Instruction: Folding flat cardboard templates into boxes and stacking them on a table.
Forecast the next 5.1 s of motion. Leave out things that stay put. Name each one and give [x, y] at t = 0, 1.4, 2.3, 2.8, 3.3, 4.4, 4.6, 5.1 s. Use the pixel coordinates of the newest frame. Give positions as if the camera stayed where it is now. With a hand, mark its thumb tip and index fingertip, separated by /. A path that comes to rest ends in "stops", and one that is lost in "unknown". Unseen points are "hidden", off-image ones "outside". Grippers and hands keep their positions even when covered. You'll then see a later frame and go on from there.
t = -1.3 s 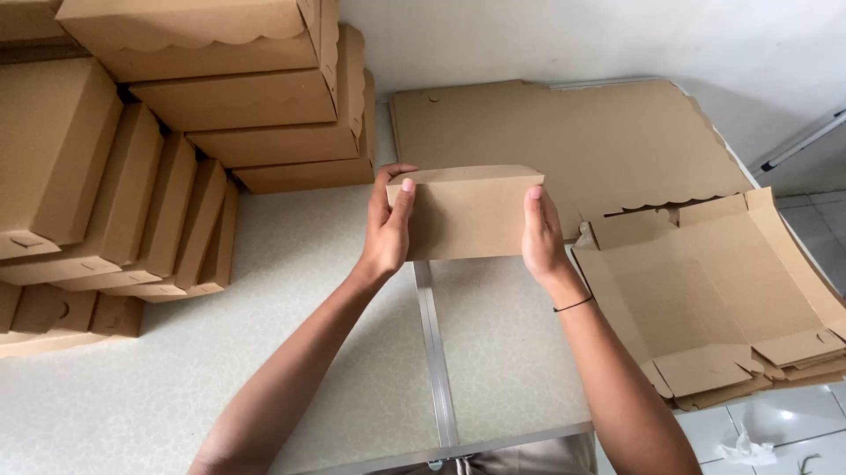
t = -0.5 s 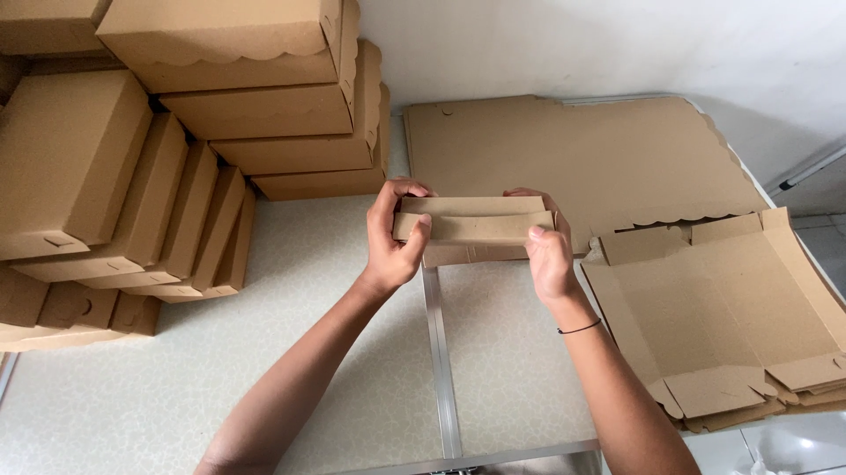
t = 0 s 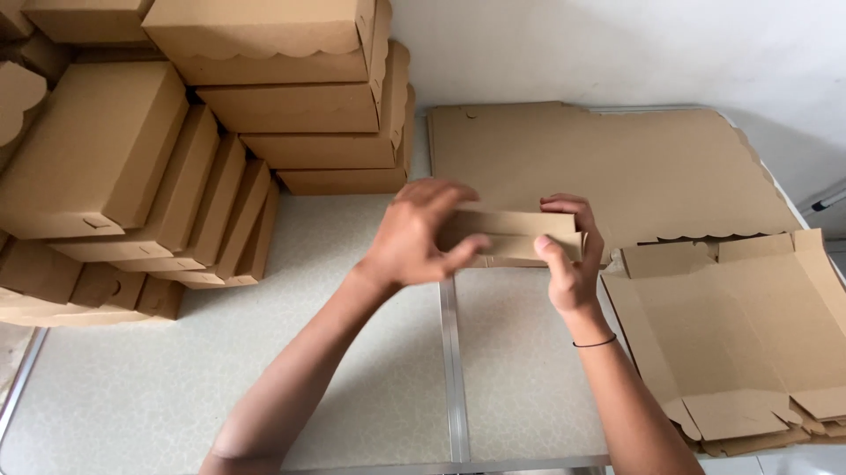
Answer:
small folded cardboard box: [508, 235] [475, 133] [267, 116] [148, 101] [83, 104] stops
left hand: [485, 243]/[478, 198] [410, 214]/[393, 139] [263, 139]/[283, 152] [460, 228]/[464, 218] [465, 230]/[459, 209] [486, 260]/[479, 232] [490, 266]/[484, 236] [491, 249]/[480, 232]
right hand: [539, 237]/[544, 210] [509, 271]/[501, 215] [343, 130]/[344, 118] [135, 1]/[214, 32] outside/[68, 61] [403, 302]/[404, 203] [549, 281]/[555, 226] [550, 255]/[542, 238]

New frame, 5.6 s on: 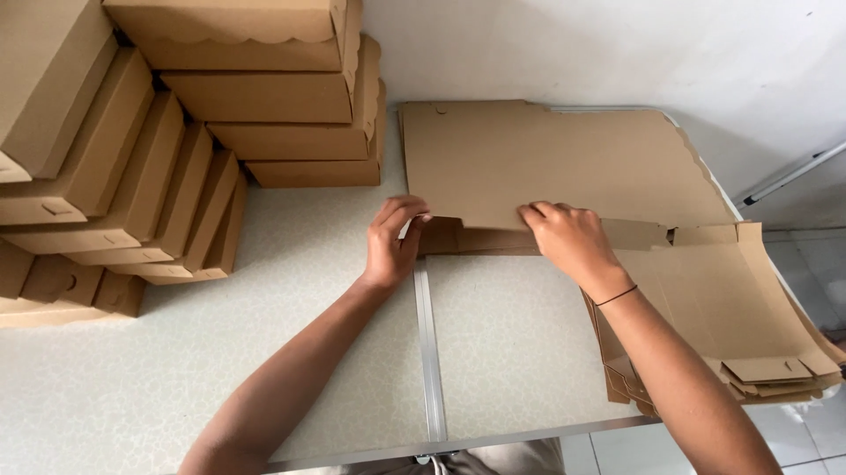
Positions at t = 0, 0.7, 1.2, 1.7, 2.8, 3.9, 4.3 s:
scalloped cardboard box template: [562, 172] [567, 179] [555, 258] [551, 259] [549, 248] stops
left hand: [428, 214]/[429, 211] [420, 218]/[399, 172] [414, 374]/[421, 319] [406, 317]/[398, 315] [388, 286]/[388, 260] [386, 287]/[397, 254] [401, 307]/[401, 259]
right hand: [539, 229]/[528, 218] [562, 212]/[550, 204] [512, 335]/[501, 322] [433, 353]/[425, 313] [417, 296]/[413, 259] [401, 333]/[411, 315] [468, 368]/[430, 290]

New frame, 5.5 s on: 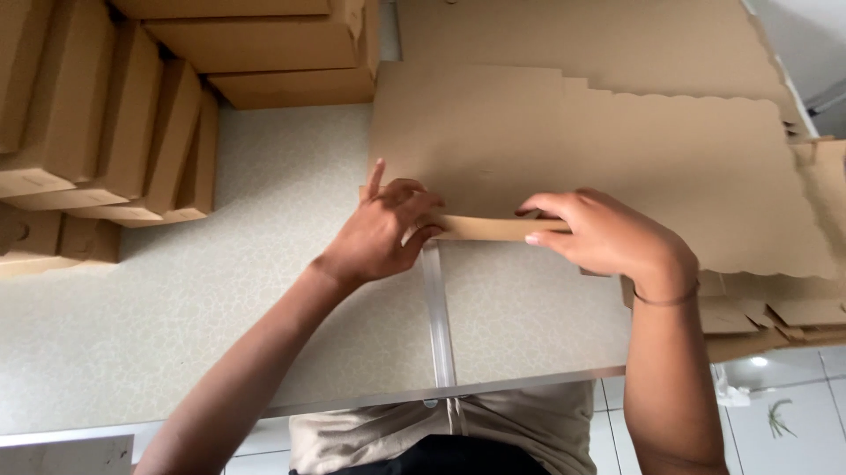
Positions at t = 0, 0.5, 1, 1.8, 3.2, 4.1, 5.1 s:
scalloped cardboard box template: [582, 169] [577, 168] [581, 164] [577, 161] [578, 160] [577, 152] [580, 151]
left hand: [440, 233]/[443, 203] [496, 279]/[528, 233] [503, 277]/[524, 222] [513, 293]/[515, 215] [563, 254]/[565, 226] [574, 246]/[594, 234] [559, 235]/[598, 217]
right hand: [533, 241]/[533, 235] [528, 233]/[533, 211] [533, 231]/[538, 188] [497, 298]/[512, 231] [587, 263]/[582, 253] [596, 233]/[603, 229] [582, 251]/[597, 239]

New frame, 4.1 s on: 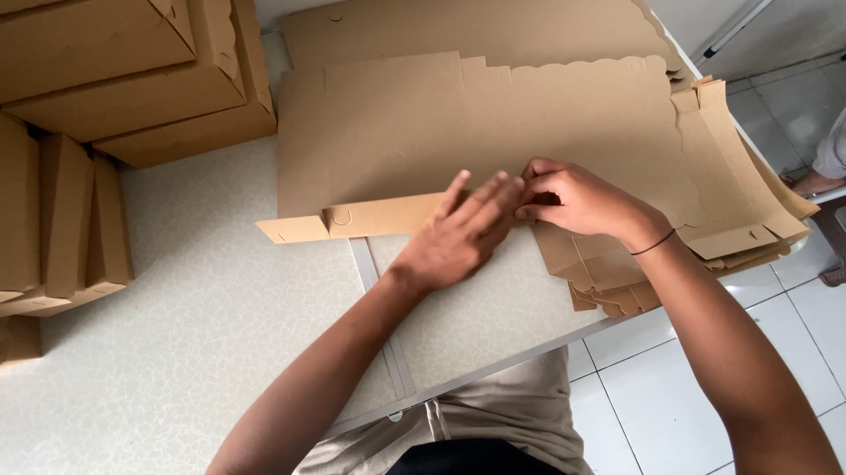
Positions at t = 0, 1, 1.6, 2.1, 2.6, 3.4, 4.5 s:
scalloped cardboard box template: [482, 142] [484, 141] [494, 161] [488, 154] [484, 155] stops
left hand: [499, 233]/[515, 217] [481, 225]/[511, 201] [483, 223]/[482, 231] [479, 225]/[473, 236] [482, 238]/[482, 225] [493, 234]/[493, 212] [498, 235]/[507, 205]
right hand: [520, 215]/[527, 209] [512, 235]/[524, 219] [517, 249]/[517, 256] [513, 237]/[507, 227] [514, 239]/[518, 229] [511, 238]/[518, 210] [583, 278]/[574, 206]

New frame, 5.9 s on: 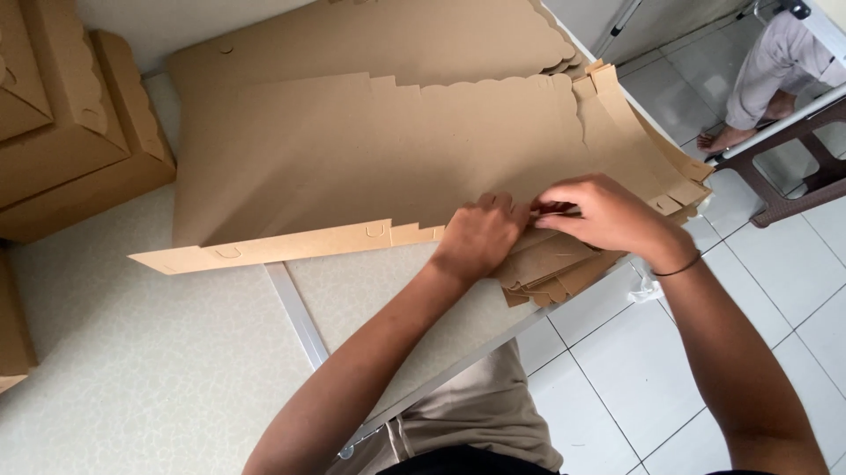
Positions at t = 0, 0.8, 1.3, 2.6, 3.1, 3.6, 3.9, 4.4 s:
scalloped cardboard box template: [390, 165] [388, 164] [389, 162] [407, 170] [554, 168] [434, 213] [380, 196] [398, 213]
left hand: [510, 221]/[507, 222] [535, 248]/[551, 212] [541, 255]/[546, 203] [550, 225]/[562, 222] [787, 323]/[739, 342] [294, 245]/[315, 235] [231, 318]/[238, 285] [239, 289]/[203, 239]
right hand: [537, 222]/[535, 216] [550, 214]/[558, 193] [560, 229]/[568, 183] [604, 262]/[619, 232] [766, 364]/[749, 336] [574, 368]/[541, 361] [422, 347]/[414, 370] [300, 411]/[318, 412]

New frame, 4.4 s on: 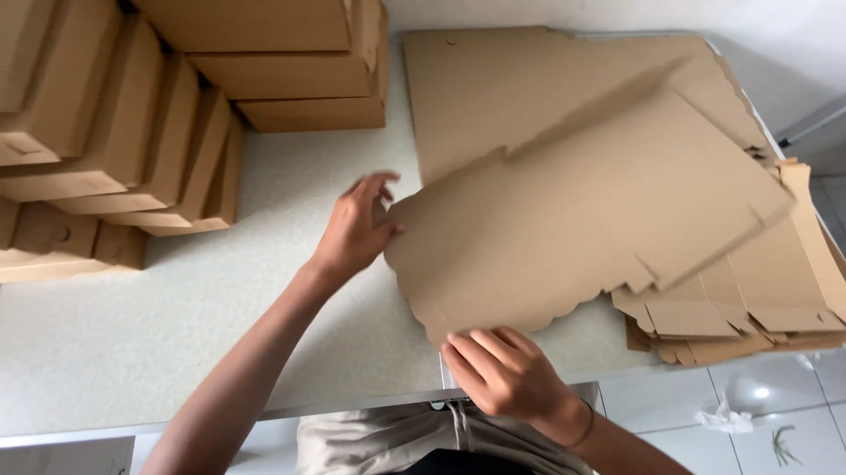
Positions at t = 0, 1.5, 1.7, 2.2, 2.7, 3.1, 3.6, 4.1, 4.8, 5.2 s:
left hand: [398, 231]/[395, 180] [414, 221]/[394, 178] [410, 284]/[407, 267] [406, 293]/[414, 288] [402, 289]/[408, 267] [403, 287]/[413, 258] [400, 289]/[413, 255] [400, 288]/[409, 258] stops
right hand: [445, 342]/[455, 351] [423, 307]/[419, 298] [418, 299]/[423, 295] [420, 292]/[422, 278] [417, 287]/[417, 277] [415, 287]/[414, 276] [412, 295]/[414, 283] [421, 227]/[409, 215] [399, 164]/[394, 161] [387, 206]/[393, 183]

